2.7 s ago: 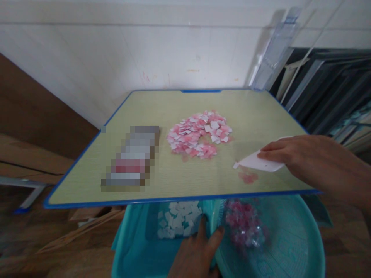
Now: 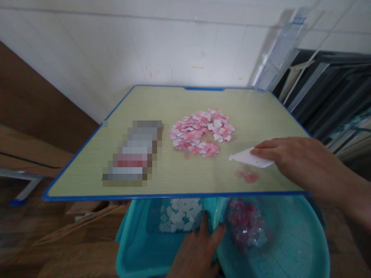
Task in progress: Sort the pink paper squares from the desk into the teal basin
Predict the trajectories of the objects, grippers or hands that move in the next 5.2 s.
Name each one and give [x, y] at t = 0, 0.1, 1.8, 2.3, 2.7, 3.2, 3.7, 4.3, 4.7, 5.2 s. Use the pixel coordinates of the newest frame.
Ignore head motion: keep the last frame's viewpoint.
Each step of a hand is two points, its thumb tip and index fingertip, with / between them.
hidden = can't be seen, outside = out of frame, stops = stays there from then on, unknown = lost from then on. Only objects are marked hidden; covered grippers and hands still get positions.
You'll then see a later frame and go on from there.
white plastic scraper: [253, 158] [242, 165] hidden hidden [272, 182] [272, 176] [272, 177] [277, 210] [302, 200] [232, 146]
small bunch of pink paper squares: [248, 176] [248, 176] [248, 176] [257, 183] [267, 190] [266, 202] hidden hidden hidden hidden
white paper square: [231, 158] [215, 169] hidden hidden hidden hidden hidden hidden hidden hidden
left hand: [205, 265]/[222, 228] [205, 265]/[222, 229] [205, 268]/[221, 230] [205, 264]/[220, 228] [203, 263]/[218, 227] [205, 262]/[219, 227] [209, 259]/[221, 226] [214, 252]/[222, 222] [209, 253]/[221, 221] [208, 264]/[222, 224]
right hand: [274, 159]/[253, 157] [255, 168]/[239, 168] unknown

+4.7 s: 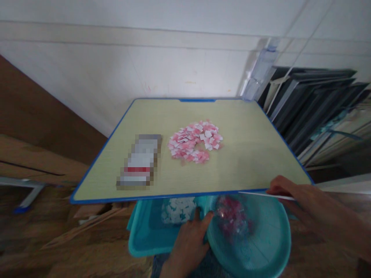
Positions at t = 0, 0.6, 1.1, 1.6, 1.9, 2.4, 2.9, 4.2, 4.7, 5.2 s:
white plastic scraper: [267, 195] [218, 155] [224, 163] [221, 158] [229, 162] [218, 168] [227, 169] [234, 160] [235, 162] [235, 165]
small bunch of pink paper squares: hidden hidden [203, 165] [226, 173] stops
white paper square: hidden hidden hidden hidden hidden hidden hidden [218, 162] [216, 171] [216, 171]
left hand: [203, 241]/[213, 215] [202, 249]/[214, 217] [204, 248]/[215, 218] stops
right hand: [279, 202]/[270, 206] [233, 158]/[217, 156] [238, 162]/[220, 163] [239, 158]/[223, 160] [244, 161]/[226, 161] [232, 169]/[215, 170] [241, 173]/[221, 173] [255, 161]/[230, 163] [252, 163]/[233, 164] [252, 164]/[232, 164]

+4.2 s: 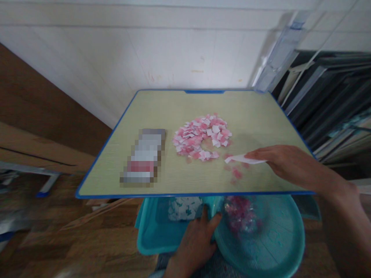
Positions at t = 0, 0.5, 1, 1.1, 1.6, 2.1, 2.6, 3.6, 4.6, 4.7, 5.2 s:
white plastic scraper: [245, 159] [246, 162] [247, 165] [248, 157] [247, 166] [240, 167] [241, 172] [238, 185] [248, 179] [256, 173] [261, 172]
white paper square: [227, 161] [225, 170] [225, 170] [225, 170] [225, 170] [216, 168] [210, 178] stops
right hand: [270, 161]/[241, 162] [267, 164]/[245, 163] [267, 165]/[243, 163] [268, 162]/[244, 159] [268, 167]/[246, 165] [252, 170]/[232, 172] [253, 174]/[234, 177] [252, 189]/[230, 191] [258, 191]/[238, 189] [269, 185]/[245, 182] [272, 182]/[249, 181]

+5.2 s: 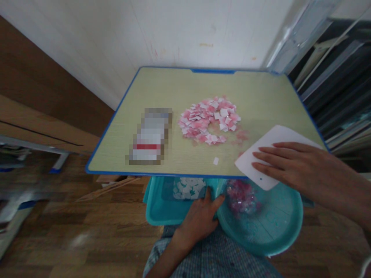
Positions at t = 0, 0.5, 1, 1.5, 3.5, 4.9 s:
white plastic scraper: [270, 157] [246, 163] [218, 163] [266, 152] [249, 139] [267, 160]
small bunch of pink paper squares: [243, 160] [243, 160] [243, 160] [243, 160] [243, 160] [266, 172]
white paper square: [216, 161] [215, 166] [187, 169] stops
right hand: [281, 167]/[256, 166] [253, 169]/[235, 167] [217, 175]/[208, 172] [280, 158]/[255, 156] [253, 133]/[245, 130] [275, 156]/[267, 159]

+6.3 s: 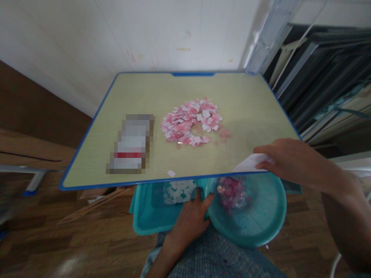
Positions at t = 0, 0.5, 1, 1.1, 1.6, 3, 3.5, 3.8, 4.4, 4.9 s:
white plastic scraper: [253, 164] [269, 134] [233, 129] [235, 134] [243, 116] [232, 122] [236, 131] [241, 133] [234, 131] [239, 129]
small bunch of pink paper squares: [224, 134] [224, 134] [221, 141] [222, 147] [222, 154] stops
white paper square: hidden hidden hidden hidden hidden [214, 134] [219, 138] [223, 143] [221, 142] [224, 138]
right hand: [261, 162]/[257, 163] [266, 131]/[267, 129] [238, 129]/[236, 126] [239, 132]/[237, 130] [241, 116]/[243, 109] [239, 123]/[235, 121] [244, 127]/[242, 129] [250, 128]/[244, 129] [244, 125]/[242, 127] [248, 121]/[246, 124]

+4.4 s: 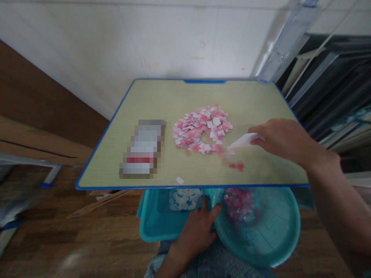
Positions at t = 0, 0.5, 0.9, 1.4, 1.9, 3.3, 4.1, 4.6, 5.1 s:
white plastic scraper: [245, 141] [250, 138] [249, 127] [242, 142] [231, 149] [238, 142] [240, 162] [250, 178] [280, 142]
small bunch of pink paper squares: [236, 165] [236, 165] [236, 165] [236, 165] [236, 165] [236, 165] [243, 176] [250, 176] [255, 177]
white paper square: [231, 151] [234, 147] [236, 134] stops
right hand: [255, 135]/[253, 137] [261, 131]/[258, 134] [261, 127]/[258, 129] [249, 139]/[246, 142] [242, 145]/[238, 149] [246, 141]/[243, 144] [249, 157]/[245, 165] [259, 175]/[248, 176] [279, 140]/[276, 141]

